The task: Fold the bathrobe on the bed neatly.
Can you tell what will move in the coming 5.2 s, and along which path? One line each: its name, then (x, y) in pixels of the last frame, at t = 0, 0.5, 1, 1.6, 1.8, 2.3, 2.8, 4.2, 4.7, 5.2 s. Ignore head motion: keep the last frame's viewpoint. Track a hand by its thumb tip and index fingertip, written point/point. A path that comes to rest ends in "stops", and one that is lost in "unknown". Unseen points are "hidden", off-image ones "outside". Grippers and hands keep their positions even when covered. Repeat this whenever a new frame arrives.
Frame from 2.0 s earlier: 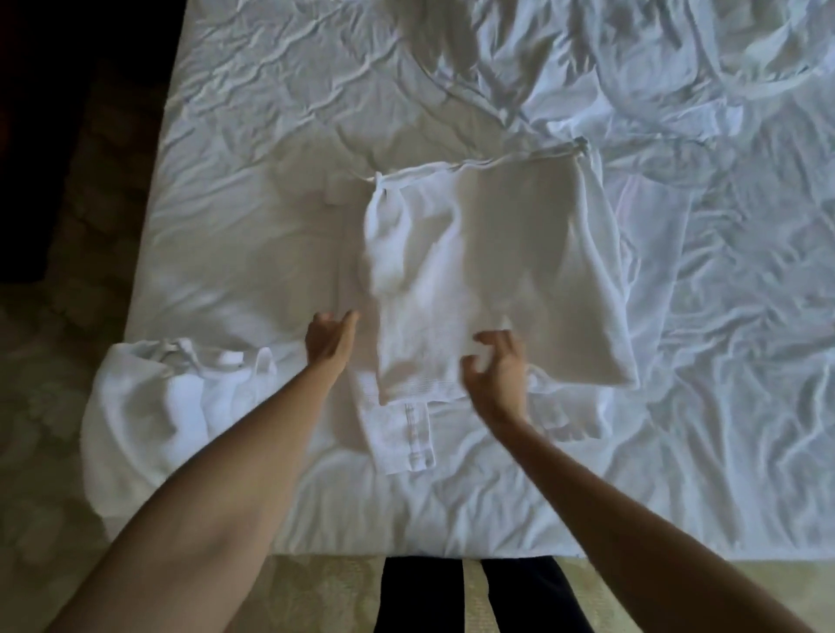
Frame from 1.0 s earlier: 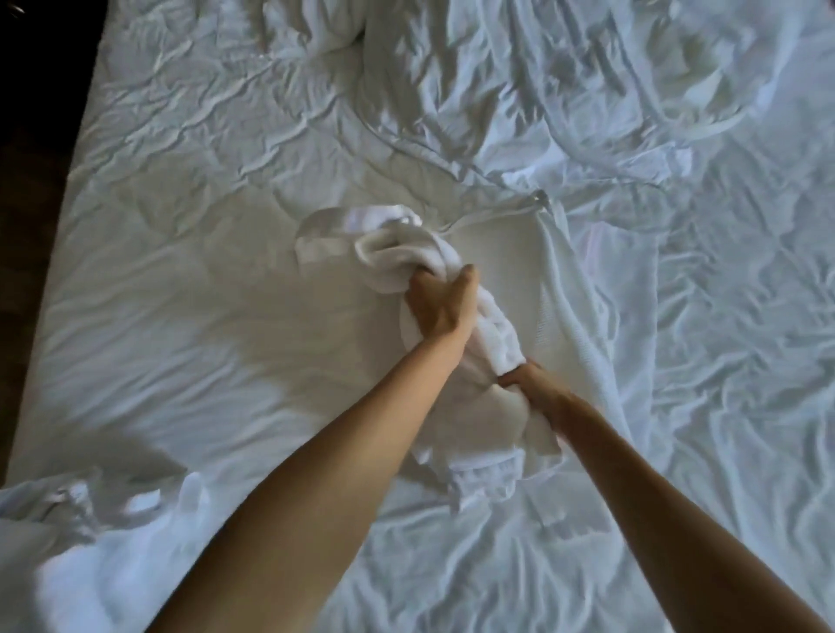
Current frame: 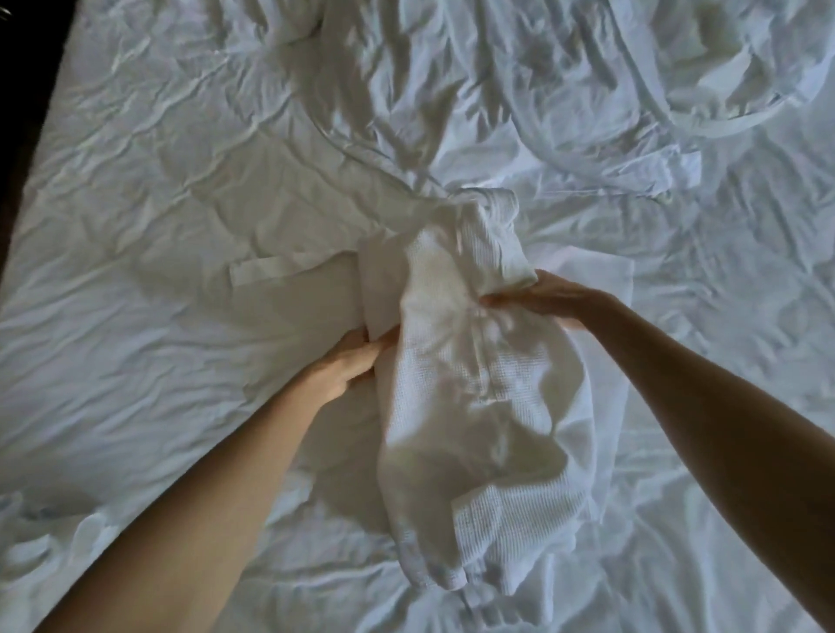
white waffle bathrobe: (480, 385) (462, 366) (442, 404) (457, 428) (453, 430) (442, 454) (386, 502) hidden hidden hidden
left hand: (414, 326)/(405, 342) (422, 322)/(412, 295) (378, 374)/(393, 348) (434, 395)/(359, 365) (430, 404)/(352, 391) (425, 428)/(398, 425) (351, 481)/(338, 469) unknown
right hand: (481, 308)/(480, 294) (481, 310)/(484, 283) (514, 367)/(492, 366) (485, 410)/(570, 356) (468, 427)/(491, 389) (465, 457)/(497, 398) (402, 485)/(441, 408) unknown

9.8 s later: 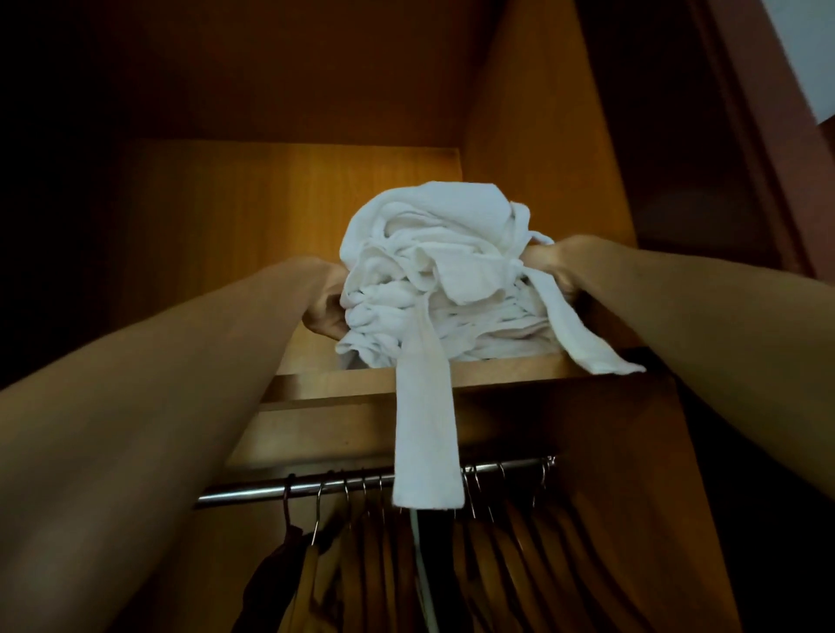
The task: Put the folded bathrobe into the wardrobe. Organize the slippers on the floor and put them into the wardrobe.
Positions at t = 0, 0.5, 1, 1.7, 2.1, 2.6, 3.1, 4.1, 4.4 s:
white waffle bathrobe: hidden hidden (449, 222) (446, 210) (445, 217) (568, 297) hidden hidden hidden
folded white bathrobe: hidden hidden (476, 333) (523, 328) (523, 328) (523, 328) hidden hidden hidden

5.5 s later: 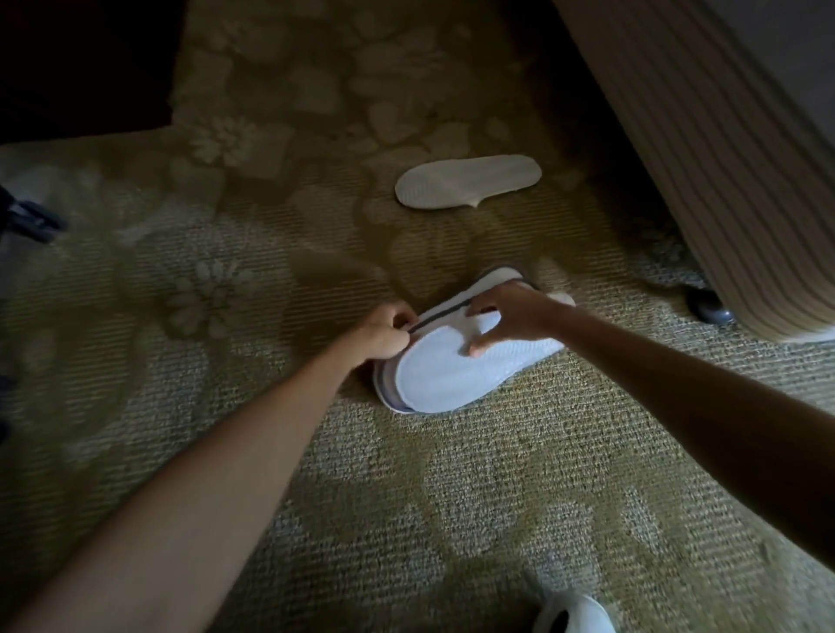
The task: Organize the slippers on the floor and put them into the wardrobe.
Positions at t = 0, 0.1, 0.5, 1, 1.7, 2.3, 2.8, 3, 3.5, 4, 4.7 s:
all-white slipper: (470, 359) (437, 372) (399, 393) (399, 393) (391, 380) (351, 395) (362, 401) (313, 428) (235, 500) (222, 489) (222, 489)
all-white slipper: (467, 180) (467, 180) (467, 180) (467, 180) (424, 239) (413, 390) (435, 400) (401, 411) (289, 439) stops
gray-trimmed white slipper: (450, 317) (429, 326) (413, 333) (416, 332) (416, 332) (416, 332) (416, 332) (416, 332) (416, 332) (401, 316) (407, 328)
gray-trimmed white slipper: (470, 291) (461, 301) (407, 303) (456, 310) (456, 310) (456, 310) (456, 310) (456, 310) (456, 310) (386, 311) (361, 351)
left hand: (402, 336)/(419, 326) (370, 328)/(389, 320) (358, 302)/(349, 304) (367, 314)/(355, 326) (419, 353)/(315, 379) (312, 403)/(313, 387) (361, 400)/(360, 403) (284, 420)/(290, 418) (218, 486)/(165, 481) (404, 349)/(398, 343) (326, 384)/(341, 402)
right hand: (467, 352)/(464, 317) (427, 360)/(435, 348) (408, 294)/(419, 307) (436, 223)/(447, 176) (432, 243)/(426, 228) (443, 339)/(430, 361) (469, 348)/(455, 368) (429, 347)/(420, 370) (352, 358)/(351, 364) (419, 328)/(438, 320) (431, 337)/(428, 353)

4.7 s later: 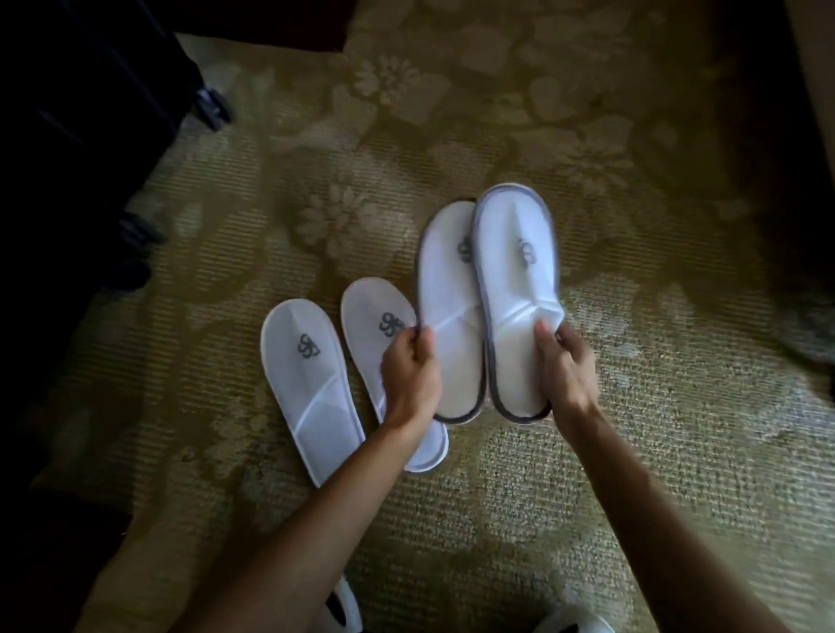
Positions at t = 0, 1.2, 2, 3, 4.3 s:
all-white slipper: (313, 389) (265, 550) hidden hidden outside
all-white slipper: (382, 352) (464, 469) hidden outside outside
gray-trimmed white slipper: (518, 303) (355, 238) hidden hidden outside
gray-trimmed white slipper: (450, 313) (225, 322) hidden hidden outside
left hand: (423, 328)/(431, 350) (194, 337)/(188, 362) unknown
right hand: (539, 319)/(527, 335) (343, 280)/(391, 292) unknown

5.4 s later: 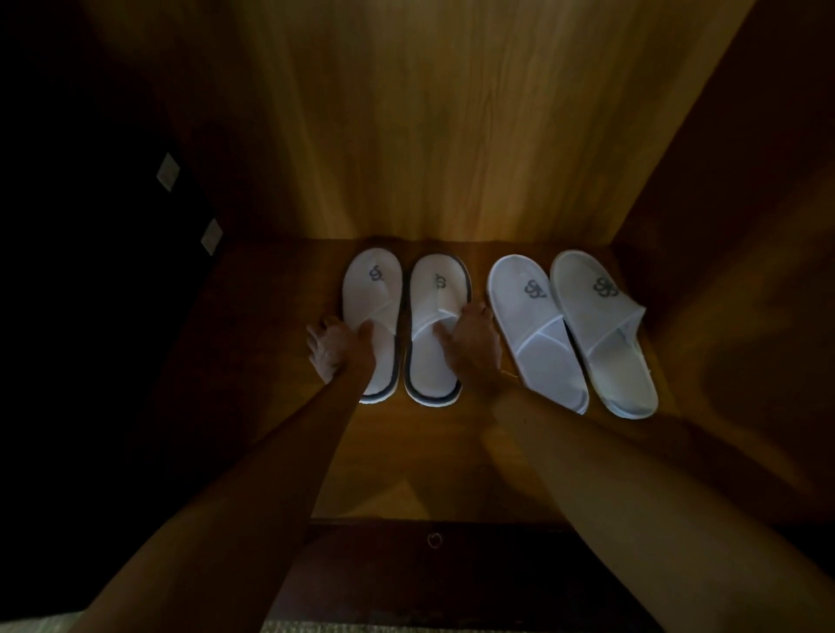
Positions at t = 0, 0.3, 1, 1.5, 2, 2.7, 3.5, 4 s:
gray-trimmed white slipper: (373, 324) (370, 307) (370, 307) (370, 307) (370, 307) hidden hidden hidden
left hand: (366, 321)/(326, 321) (383, 341)/(368, 322) unknown
right hand: (433, 320)/(473, 306) (461, 320)/(478, 325) unknown

